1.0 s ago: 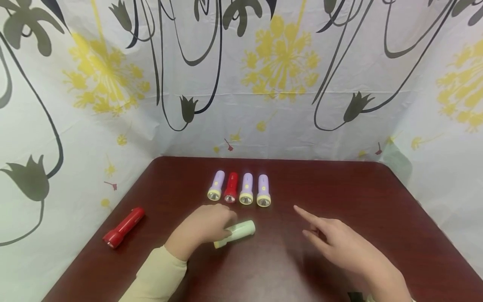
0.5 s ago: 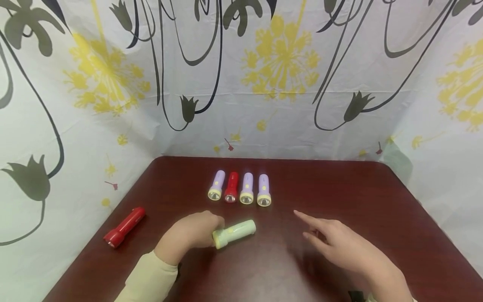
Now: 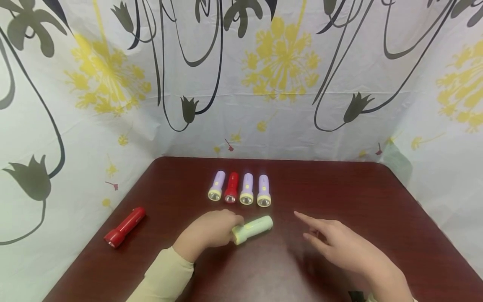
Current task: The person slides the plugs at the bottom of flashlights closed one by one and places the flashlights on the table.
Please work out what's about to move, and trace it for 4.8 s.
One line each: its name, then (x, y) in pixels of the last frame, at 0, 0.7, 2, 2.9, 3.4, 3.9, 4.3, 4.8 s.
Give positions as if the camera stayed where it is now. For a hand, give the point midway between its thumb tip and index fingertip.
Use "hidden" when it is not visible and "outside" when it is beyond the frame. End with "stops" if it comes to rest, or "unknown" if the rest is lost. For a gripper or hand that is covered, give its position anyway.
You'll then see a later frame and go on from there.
pale green flashlight: (252, 229) (282, 219) (283, 190) stops
large red flashlight: (125, 227) (125, 227) (125, 227) (125, 227) (126, 224) (132, 215) (168, 192) (218, 213)
left hand: (239, 236) (276, 226) (289, 205) (157, 206) (143, 220) (146, 211) (184, 188) (234, 211)
right hand: (301, 225) (304, 223) (308, 225) (310, 226) (313, 228) (314, 227) (313, 225) (294, 225)

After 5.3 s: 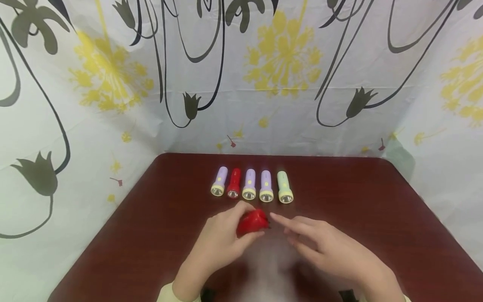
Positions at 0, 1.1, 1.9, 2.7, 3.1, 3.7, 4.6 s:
large red flashlight: (248, 224) (249, 227) (257, 227) (260, 228) (256, 230) (243, 237) (238, 240)
left hand: (262, 223) (266, 230) (273, 231) (275, 230) (270, 233) (259, 239) (236, 244)
right hand: (284, 234) (278, 242) (283, 237) (289, 237) (297, 234) (298, 236) (301, 239)

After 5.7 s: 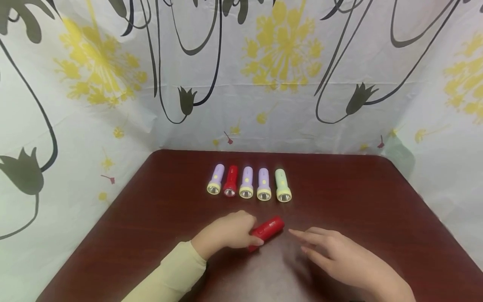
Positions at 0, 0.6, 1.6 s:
large red flashlight: (263, 233) (280, 228) (298, 218)
left hand: (260, 242) (280, 236) (297, 230)
right hand: (299, 245) (300, 243) (308, 235)

